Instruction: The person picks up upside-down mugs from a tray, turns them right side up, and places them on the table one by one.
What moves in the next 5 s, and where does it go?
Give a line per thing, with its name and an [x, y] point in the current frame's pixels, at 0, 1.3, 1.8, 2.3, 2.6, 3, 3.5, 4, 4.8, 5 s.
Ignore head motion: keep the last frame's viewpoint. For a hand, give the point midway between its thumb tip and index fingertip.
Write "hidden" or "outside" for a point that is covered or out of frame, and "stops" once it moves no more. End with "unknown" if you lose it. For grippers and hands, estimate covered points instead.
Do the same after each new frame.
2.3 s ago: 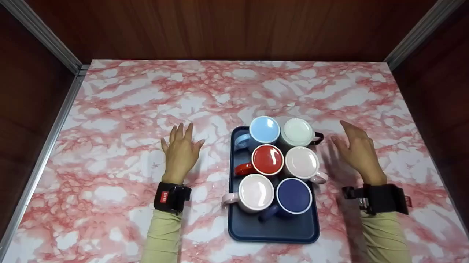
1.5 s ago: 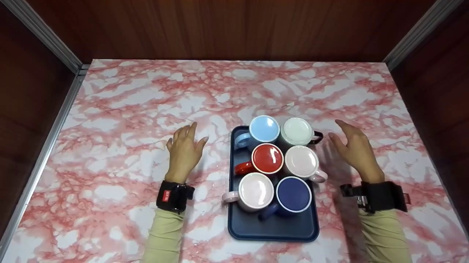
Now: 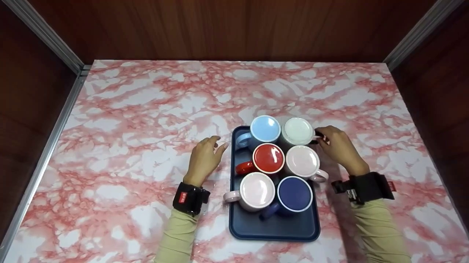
white ribbed mug with black handle: [297, 134] [297, 134] [297, 134] [297, 134] [298, 133] [301, 131] [305, 127] [308, 122] [303, 121] [300, 121]
left hand: [228, 139] [233, 146] [232, 146] [232, 146] [232, 146] [232, 146] [233, 146] [233, 146] [236, 146] [238, 147]
right hand: [319, 134] [317, 133] [318, 135] [318, 135] [320, 135] [324, 132] [331, 129] [336, 126] [333, 125] [329, 126]

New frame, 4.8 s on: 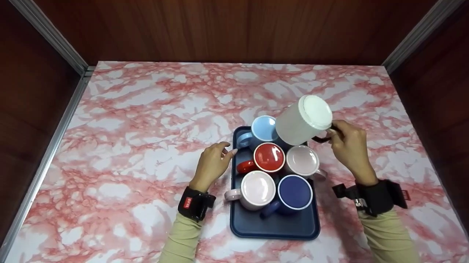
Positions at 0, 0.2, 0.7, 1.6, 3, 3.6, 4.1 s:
white ribbed mug with black handle: [303, 121] [301, 121] [294, 122] [278, 127] [273, 123] [272, 125] [274, 127]
left hand: [237, 145] [239, 146] [243, 148] [262, 157] [271, 151] stops
right hand: [332, 125] [328, 126] [319, 133] [299, 143] [289, 147] [285, 149] [283, 151]

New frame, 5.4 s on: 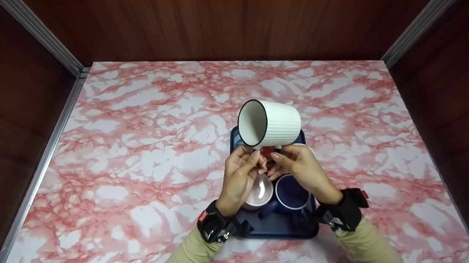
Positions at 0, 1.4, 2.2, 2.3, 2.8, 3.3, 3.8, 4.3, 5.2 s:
white ribbed mug with black handle: [268, 124] [222, 115] [217, 116] [217, 116] [218, 117] [217, 118] [213, 120] [210, 121] [203, 120]
left hand: [261, 150] [224, 138] [220, 136] [219, 136] [220, 135] [219, 135] [216, 134] [214, 134] [208, 133]
right hand: [272, 154] [309, 139] stops

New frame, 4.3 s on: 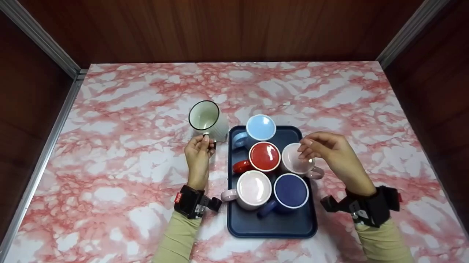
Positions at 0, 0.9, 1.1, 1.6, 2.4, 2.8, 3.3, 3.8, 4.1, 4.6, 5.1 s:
white ribbed mug with black handle: [208, 121] [201, 121] stops
left hand: [212, 135] [206, 133] [206, 133] [205, 131] [203, 131] [203, 132] [197, 134] [211, 130] [228, 130] [239, 135] [242, 135]
right hand: [306, 139] [307, 139] [307, 141] [310, 148] [322, 147] [328, 147] [333, 150] [333, 152] stops

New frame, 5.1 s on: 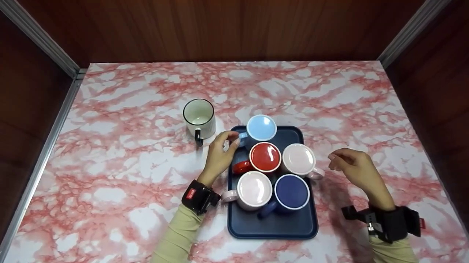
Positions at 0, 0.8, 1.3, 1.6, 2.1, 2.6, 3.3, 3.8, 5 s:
light blue mug: [262, 131] [261, 130] [261, 131] [260, 131] [259, 131] [259, 131] [258, 132] [255, 131] [252, 130]
left hand: [243, 135] [247, 134] [248, 137] [250, 140] [251, 142] [251, 142] [249, 142] [247, 142] [244, 139]

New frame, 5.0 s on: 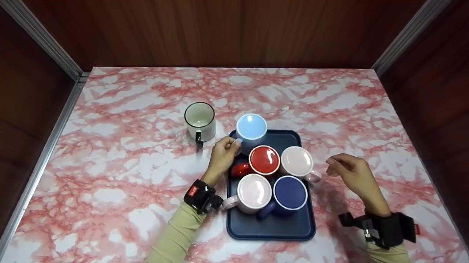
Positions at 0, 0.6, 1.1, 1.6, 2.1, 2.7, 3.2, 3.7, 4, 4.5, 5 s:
light blue mug: [251, 132] [250, 131] [249, 127] [248, 125] [258, 128] [270, 129] [279, 130] [287, 131] [289, 132] [292, 132] [294, 134]
left hand: [244, 142] [241, 140] [239, 138] [238, 135] [245, 137] [253, 140] [258, 143] [263, 145] [265, 147] [269, 149] [271, 151]
right hand: [331, 159] [329, 158] [321, 159] [317, 160] [310, 161] [290, 168] [270, 167] [271, 165] [275, 164] [281, 156] [284, 157]

